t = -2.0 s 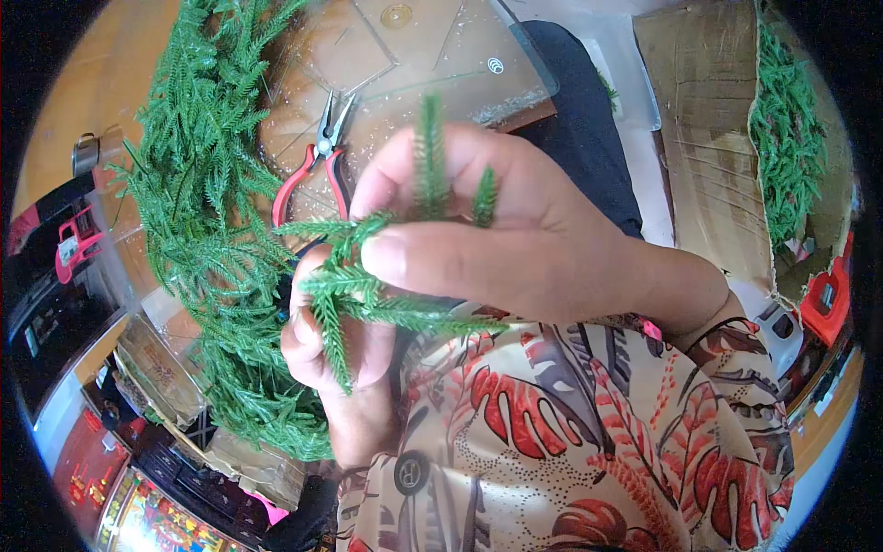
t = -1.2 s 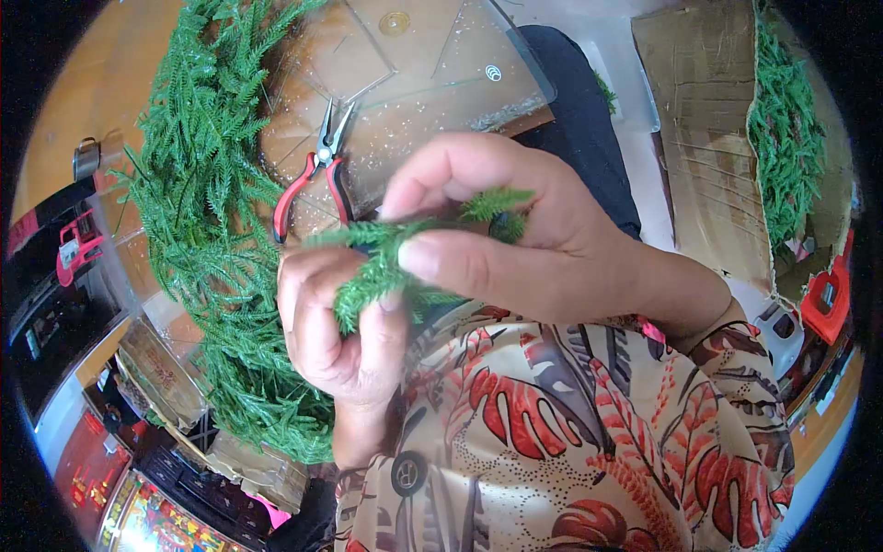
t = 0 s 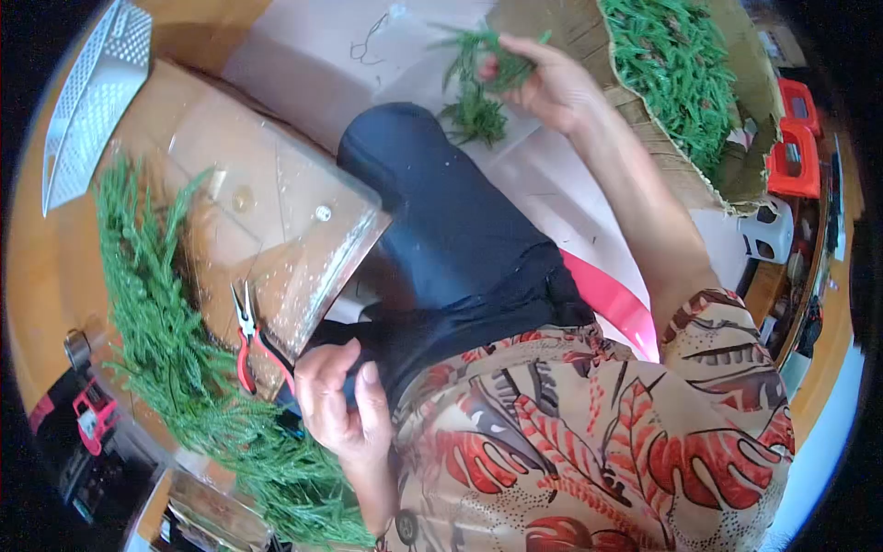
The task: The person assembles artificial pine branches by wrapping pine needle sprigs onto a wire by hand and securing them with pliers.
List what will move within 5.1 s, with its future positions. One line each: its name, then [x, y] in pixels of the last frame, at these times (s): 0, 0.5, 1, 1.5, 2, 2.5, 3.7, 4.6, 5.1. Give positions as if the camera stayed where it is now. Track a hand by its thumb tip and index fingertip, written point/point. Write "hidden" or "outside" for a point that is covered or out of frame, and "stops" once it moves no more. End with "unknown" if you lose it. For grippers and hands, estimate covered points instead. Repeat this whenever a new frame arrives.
small artificial pine ring: [490, 62] [476, 117] stops
artificial pine branch with wire stem: hidden hidden hidden hidden hidden [245, 421] [287, 422] [248, 362] [235, 391]
left hand: [370, 363]/[352, 347] [409, 354]/[405, 339] [203, 403]/[179, 400] [144, 401]/[134, 395] [127, 388]/[136, 396] [306, 480]/[285, 472] [167, 389]/[177, 365] [162, 399]/[157, 362] [214, 454]/[207, 409]
right hand: [504, 39]/[494, 43] [505, 95]/[502, 100] [472, 110]/[468, 115] [420, 106]/[408, 102] [326, 245]/[312, 234] [176, 371]/[170, 354] [274, 378]/[256, 364] [232, 380]/[228, 390] [244, 394]/[260, 404]

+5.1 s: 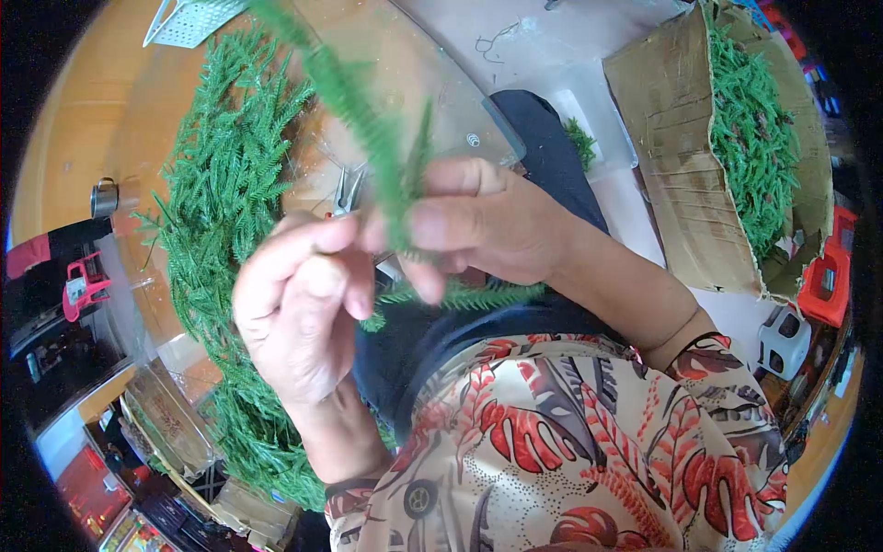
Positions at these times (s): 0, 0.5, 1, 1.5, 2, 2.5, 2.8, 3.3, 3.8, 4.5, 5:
artificial pine branch with wire stem: [393, 214] [384, 232] [373, 274] [373, 286] [383, 288] [387, 299] [363, 307] [371, 297] [378, 287] [370, 285] [378, 300]
left hand: [313, 277]/[335, 222] [312, 318]/[327, 270] [337, 317]/[306, 234] [376, 309]/[327, 265] [378, 314]/[339, 277] [398, 321]/[350, 292] [398, 311]/[352, 297] [364, 313]/[340, 269] [382, 310]/[353, 272] [366, 292]/[342, 279] [378, 306]/[344, 300]
right hand: [408, 218]/[386, 255] [428, 236]/[417, 235] [419, 293]/[426, 278] [414, 291]/[422, 285] [405, 296]/[401, 288] [413, 302]/[420, 289] [392, 300]/[393, 296] [404, 282]/[399, 287] [400, 269]/[394, 267] [403, 291]/[399, 269] [411, 307]/[411, 289]

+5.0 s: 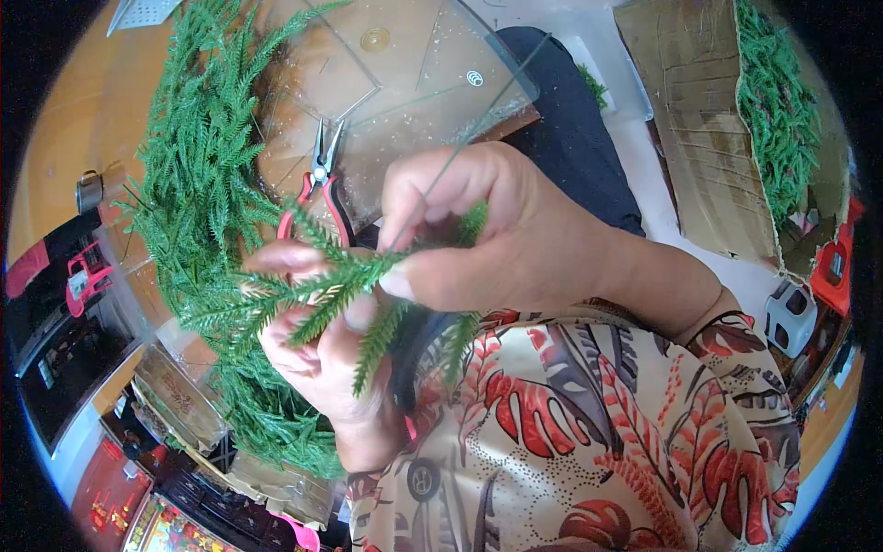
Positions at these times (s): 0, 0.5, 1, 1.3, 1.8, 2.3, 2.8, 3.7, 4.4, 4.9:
artificial pine branch with wire stem: [359, 283] [356, 291] [365, 309] [376, 313] [380, 311] [409, 278] [406, 251] [392, 252] [435, 233] [426, 231]
left hand: [360, 289]/[319, 283] [370, 313]/[302, 268] [309, 306]/[357, 285] [331, 308]/[393, 276] [331, 327]/[390, 244] [406, 303]/[383, 262] [392, 243]/[366, 255] [344, 246]/[366, 233] [398, 217]/[388, 179] [420, 268]/[397, 208]
right hand: [400, 291]/[399, 267] [382, 284]/[396, 279] [403, 299]/[409, 285] [409, 307]/[409, 294] [405, 295]/[405, 285] [413, 259]/[429, 265] [415, 245]/[426, 244] [400, 246]/[403, 250] [434, 186]/[422, 212] [434, 191]/[422, 208]

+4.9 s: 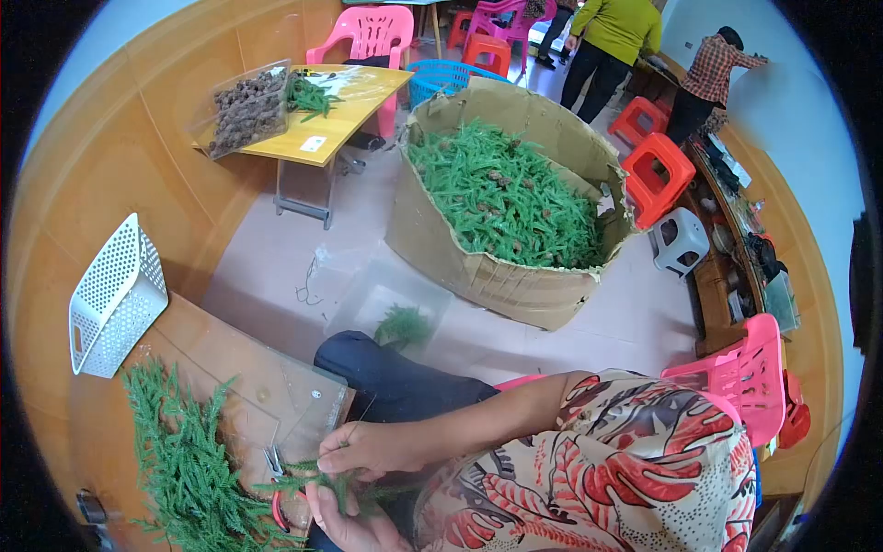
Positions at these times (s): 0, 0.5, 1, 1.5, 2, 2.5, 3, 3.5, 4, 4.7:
artificial pine branch with wire stem: [334, 483] [342, 487] [335, 491] [332, 504] [340, 514] [338, 504] [347, 496] [335, 495] [326, 485] [335, 491]
left hand: [342, 500]/[318, 481] [325, 509]/[315, 487] [327, 524]/[308, 499] [305, 530]/[307, 511] [308, 545]/[329, 514] [323, 532]/[353, 518] [348, 507]/[340, 507] [334, 498]/[324, 495] [311, 506]/[309, 481] [319, 533]/[317, 507]
right hand: [321, 465]/[325, 475] [331, 467]/[334, 474] [318, 475]/[330, 485] [320, 487]/[333, 495] [328, 493]/[339, 504] [326, 490]/[341, 501] [336, 485]/[357, 493] [337, 493]/[341, 495] [326, 475]/[339, 484] [322, 475]/[335, 488]

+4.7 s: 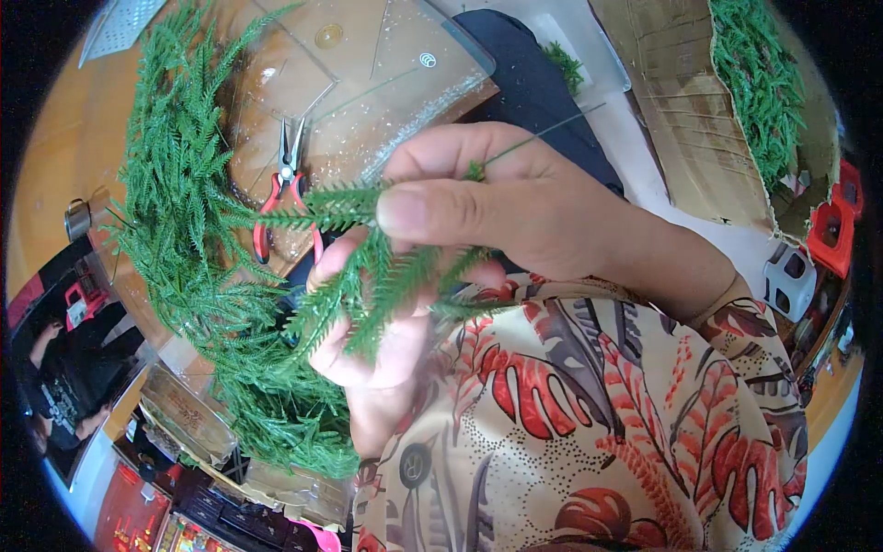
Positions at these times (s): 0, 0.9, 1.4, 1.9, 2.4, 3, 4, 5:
artificial pine branch with wire stem: [384, 248] [396, 287] [408, 252] [389, 236] [404, 207] [397, 238] [399, 229] [400, 212]
left hand: [308, 311]/[329, 256] [348, 321]/[384, 316] [407, 277]/[388, 261] [389, 216]/[351, 228] [395, 197]/[369, 186] [397, 251]/[367, 250] [373, 228]/[340, 189] [329, 261]/[275, 234]
right hand: [384, 214]/[393, 250] [409, 247]/[415, 274] [410, 213]/[413, 234] [418, 234]/[404, 236] [418, 177]/[412, 207] [413, 229]/[396, 204] [406, 226]/[384, 206] [426, 183]/[394, 167]

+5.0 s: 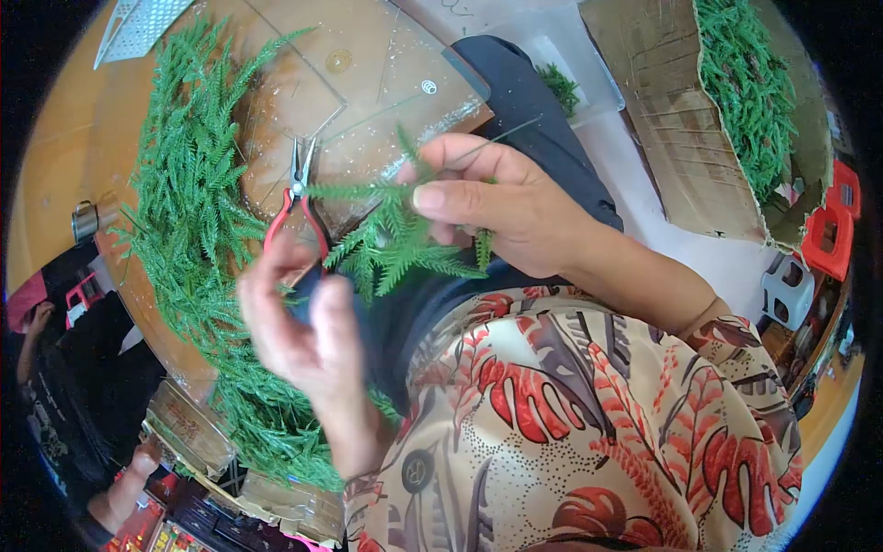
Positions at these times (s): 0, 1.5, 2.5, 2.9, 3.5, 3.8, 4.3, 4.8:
artificial pine branch with wire stem: [403, 225] [459, 279] [400, 213] [383, 210] [382, 243] [390, 244] [447, 186] [560, 61]
red-handled needle-nose pliers: [297, 193] [357, 313] [346, 285] [336, 278] [347, 291] [352, 286] [298, 249] [373, 258]
left hand: [337, 269]/[289, 242] [321, 359]/[339, 270] [312, 337]/[346, 260] [327, 346]/[337, 263] [357, 305]/[343, 259] [351, 286]/[349, 260] [346, 276]/[305, 229] [407, 266]/[354, 223]
right hand: [425, 199]/[398, 185] [481, 304]/[384, 228] [448, 272]/[442, 216] [428, 266]/[420, 245] [440, 299]/[431, 271] [439, 287]/[437, 263] [503, 209]/[503, 193] [573, 57]/[572, 57]

